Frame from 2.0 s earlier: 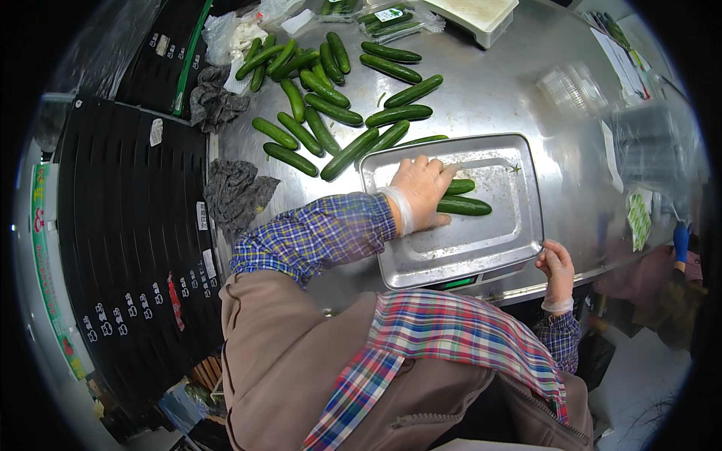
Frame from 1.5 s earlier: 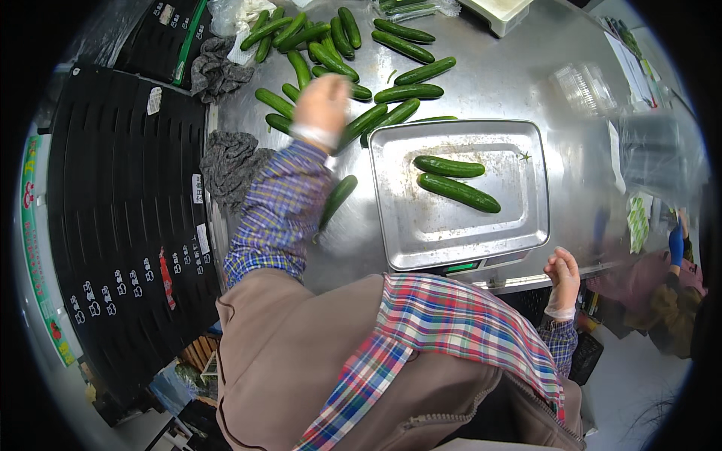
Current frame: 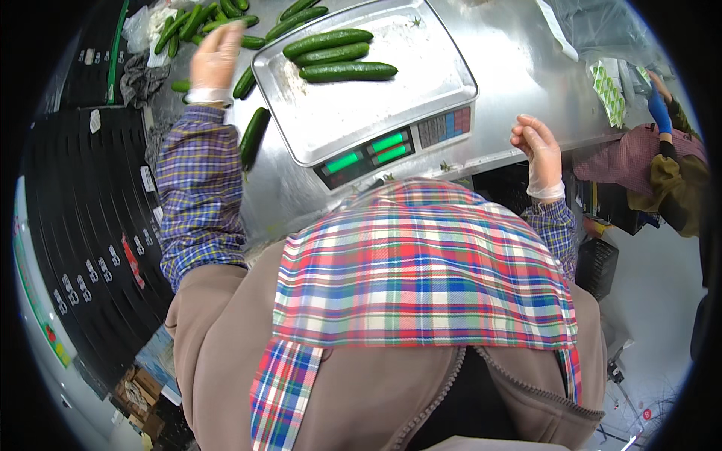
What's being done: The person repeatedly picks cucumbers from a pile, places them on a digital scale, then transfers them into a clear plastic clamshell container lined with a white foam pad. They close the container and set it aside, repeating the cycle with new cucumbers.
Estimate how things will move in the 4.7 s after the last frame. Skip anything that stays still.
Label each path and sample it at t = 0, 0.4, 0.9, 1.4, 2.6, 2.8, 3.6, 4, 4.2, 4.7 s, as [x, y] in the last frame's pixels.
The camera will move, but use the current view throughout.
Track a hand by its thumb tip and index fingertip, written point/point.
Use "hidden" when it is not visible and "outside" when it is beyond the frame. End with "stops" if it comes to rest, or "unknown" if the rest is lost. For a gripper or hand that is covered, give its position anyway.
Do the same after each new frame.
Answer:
short green cucumber: [333, 54] [333, 54] [333, 54] [339, 58] [170, 78] stops
long dark green cucumber: [347, 72] [347, 72] [347, 72] [347, 72] [347, 72] [347, 72] [347, 72] [361, 60] [357, 74] [308, 94]
green cucumber: [327, 42] [327, 42] [327, 42] [327, 42] [327, 42] [327, 42] [327, 42] [356, 45] [350, 57] [294, 85]
plump green cucumber: [225, 28] [225, 28] [225, 28] [225, 28] [248, 10] [311, 34] [303, 47] [322, 35] [319, 60] [268, 94]
left hand: [245, 27]/[241, 25] [187, 89]/[184, 82] [288, 44]/[286, 36] [329, 58]/[327, 55] [246, 31]/[238, 21] [299, 50]/[291, 37] [221, 30]/[213, 22] [352, 70]/[327, 24] [352, 90]/[319, 46] [313, 110]/[268, 85]
right hand: [524, 128]/[516, 119] [528, 85]/[519, 75] [513, 42]/[504, 33] [479, 60]/[469, 54] [527, 134]/[519, 127] [501, 120]/[492, 114] [557, 13]/[550, 4] outside outside outside

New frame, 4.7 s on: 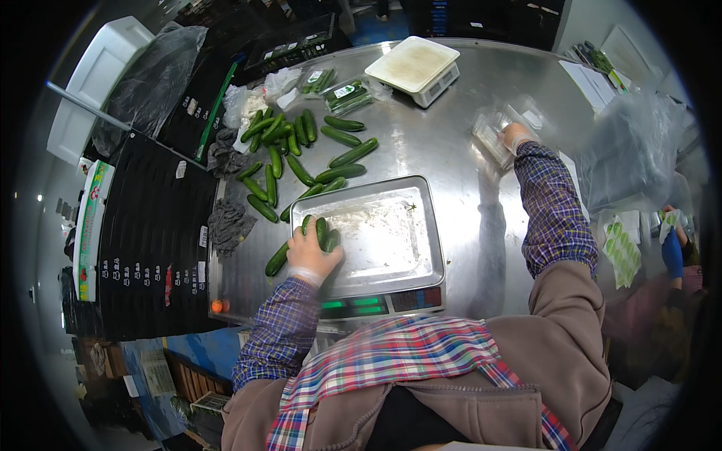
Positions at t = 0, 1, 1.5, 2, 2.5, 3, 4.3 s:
clear plastic clamshell container: [505, 131] [416, 216] [395, 218] [402, 220] stops
white foam net pad: hidden [369, 91] [378, 86] [384, 91] [380, 181] [386, 268] [385, 366]
left hand: [338, 250]/[312, 218] [305, 203]/[316, 210] [396, 108]/[390, 99] [381, 90]/[382, 81] [369, 190]/[388, 158] [381, 239]/[393, 221] [400, 334]/[400, 330]
right hand: [499, 135]/[505, 136] [430, 277]/[427, 271] [413, 279]/[413, 261] [462, 224]/[463, 211] [403, 172]/[404, 155] [398, 235]/[385, 219] [409, 337]/[401, 331]

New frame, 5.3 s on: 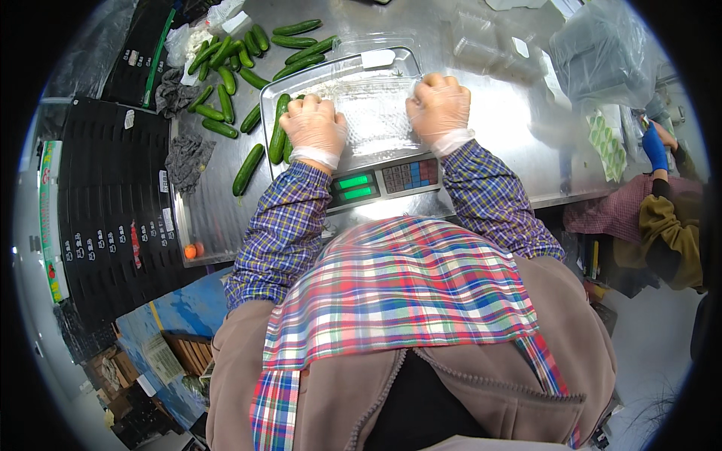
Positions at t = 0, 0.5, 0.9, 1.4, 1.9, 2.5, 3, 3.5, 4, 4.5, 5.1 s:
long dark green cucumber: [312, 128] [313, 123] [381, 120] [376, 132] [380, 132] [371, 113] [330, 25] [292, 3] stops
green cucumber: [298, 116] [300, 111] [384, 97] [377, 115] [381, 115] [374, 93] [331, 17] outside stops
plump green cucumber: [280, 129] [284, 107] [379, 76] [377, 97] [379, 97] [381, 71] [336, 10] outside stops
clear plastic clamshell container: [375, 101] [375, 101] [375, 101] [375, 96] [381, 117] [375, 94] [331, 18] outside stops
white foam net pad: [376, 118] [396, 120] [396, 120] [396, 120] [385, 114] [362, 85] hidden hidden hidden hidden hidden
long light green cucumber: [228, 79] [228, 79] [228, 79] [228, 79] [228, 79] [228, 79] [228, 79] [228, 79] [229, 74] [233, 54] [247, 48]
curved light green cucumber: hidden hidden hidden hidden hidden [247, 57] [247, 57] [247, 57] [247, 57] [246, 37] [242, 65]
left hand: [341, 113]/[327, 112] [313, 144]/[286, 103] [362, 132]/[384, 81] [293, 74]/[292, 68] [331, 139]/[328, 132] [318, 122]/[319, 118] [252, 98]/[259, 92] [202, 148]/[206, 145] [243, 80]/[234, 86] [262, 54]/[258, 53] [251, 67]/[248, 65]
right hand: [416, 100]/[419, 99] [422, 96]/[437, 68] [437, 91]/[440, 78] [434, 33]/[428, 39] [430, 131]/[433, 108] [426, 133]/[424, 119] [354, 7]/[356, 18] [334, 3]/[340, 1] [494, 36]/[491, 34] [549, 193]/[546, 185] [543, 226]/[539, 218]

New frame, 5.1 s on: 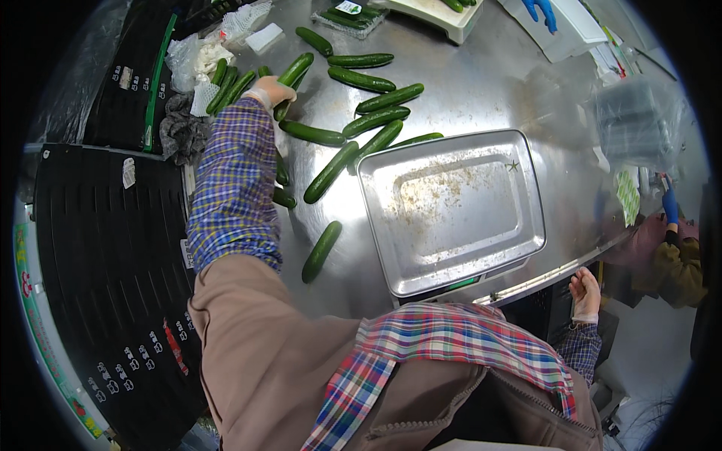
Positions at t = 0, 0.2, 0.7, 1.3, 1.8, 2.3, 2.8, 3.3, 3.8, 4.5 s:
long light green cucumber: [292, 73] [326, 89] [452, 197] [433, 214] stops
curved light green cucumber: [288, 96] [316, 115] [462, 229] [450, 262] stops
dark green cucumber: [322, 250] [322, 250] [322, 250] [317, 250] [271, 156] [270, 125] stops
slender green cucumber: [220, 71] [220, 71] [220, 71] [220, 71] [220, 71] [220, 71] [222, 83] [317, 78] [307, 92] [307, 92]
left hand: [295, 99]/[286, 93] [328, 117]/[322, 104] [468, 240]/[459, 184] [309, 252]/[297, 237] [264, 145]/[255, 139] [208, 104]/[209, 101] [208, 88]/[204, 88] [308, 90]/[320, 81] [345, 147]/[341, 135] [317, 198]/[319, 185]
right hand: [586, 275]/[583, 269] [580, 268]/[577, 261] [564, 245]/[559, 237] [564, 263]/[560, 256] [551, 276]/[547, 270] [553, 303]/[549, 299] [542, 319]/[537, 314] [531, 303]/[526, 299] [542, 267]/[537, 260] [542, 160]/[538, 145]

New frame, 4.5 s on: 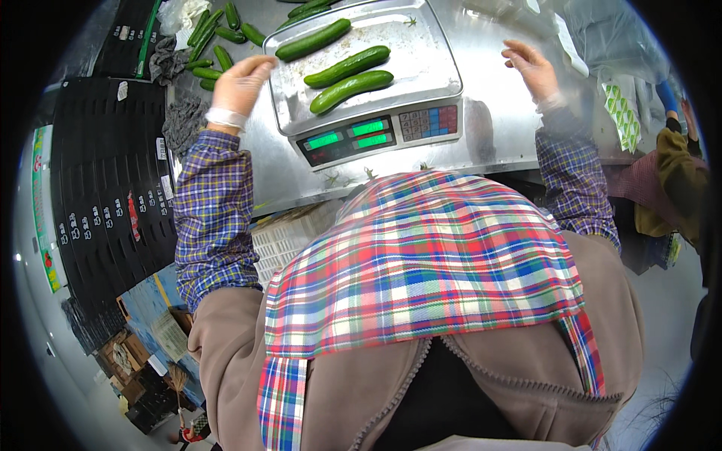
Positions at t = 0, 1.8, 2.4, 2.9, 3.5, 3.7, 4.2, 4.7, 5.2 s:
long light green cucumber: [347, 67] [347, 67] [384, 51] [387, 45] [342, 55] stops
curved light green cucumber: [351, 89] [351, 89] [351, 89] [394, 61] [368, 59] stops
tapered dark green cucumber: hidden outside [381, 27] [362, 26] [320, 51] stops
clear plastic clamshell container: hidden [547, 45] [548, 34] outside outside [601, 16] outside [448, 64] [463, 74]
left hand: [268, 67]/[272, 60] outside [382, 74]/[362, 27] [388, 83]/[375, 40] [257, 51]/[227, 55] [181, 103]/[166, 110] [204, 113]/[196, 110] [216, 69]/[217, 67] [216, 40]/[211, 42]
right hand: [511, 54]/[506, 43] [539, 31]/[547, 37] [546, 25]/[548, 31] outside [521, 21]/[515, 12] outside [529, 50]/[521, 39] [484, 123]/[473, 89] [534, 110]/[525, 90]

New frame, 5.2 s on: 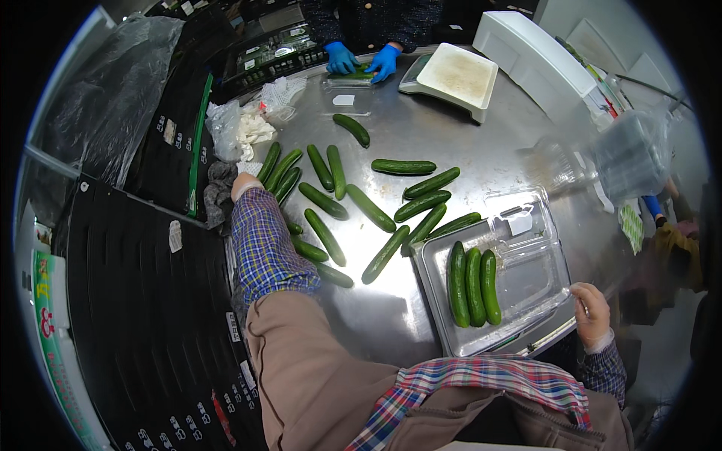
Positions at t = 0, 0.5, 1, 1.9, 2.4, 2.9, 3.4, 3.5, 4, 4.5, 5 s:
long light green cucumber: [475, 286] [475, 286] [475, 286] [475, 286] [475, 286] [475, 286] [475, 286] [474, 259] [487, 242] [528, 260] [517, 259]
curved light green cucumber: [490, 288] [490, 288] [490, 288] [490, 288] [490, 288] [490, 288] [490, 288] [488, 266] [514, 264] [552, 282] [536, 280]
tapered dark green cucumber: [458, 284] [458, 284] [458, 284] [458, 284] [458, 284] [458, 284] [458, 284] [459, 253] [478, 236] [531, 246] [515, 246]
white foam net pad: [248, 169] [239, 157] [518, 297] [620, 364] [662, 342] [574, 296] [595, 301] stops
left hand: [254, 179]/[245, 178] [245, 161]/[242, 168] [506, 308]/[501, 297] [569, 342]/[560, 337] [554, 322]/[564, 314] [479, 263]/[475, 253] [472, 263]/[437, 238] [466, 274]/[432, 238] [485, 255]/[456, 209] [511, 277]/[527, 252] [498, 291]/[500, 279]
right hand: [580, 301]/[577, 290] [576, 297]/[572, 289] [512, 274]/[505, 248] [580, 332]/[565, 342] [609, 269]/[602, 279] [533, 240]/[533, 237] [533, 246]/[534, 235] [539, 243]/[539, 227] [530, 247]/[533, 216] [542, 259]/[539, 247] [534, 256]/[532, 249]

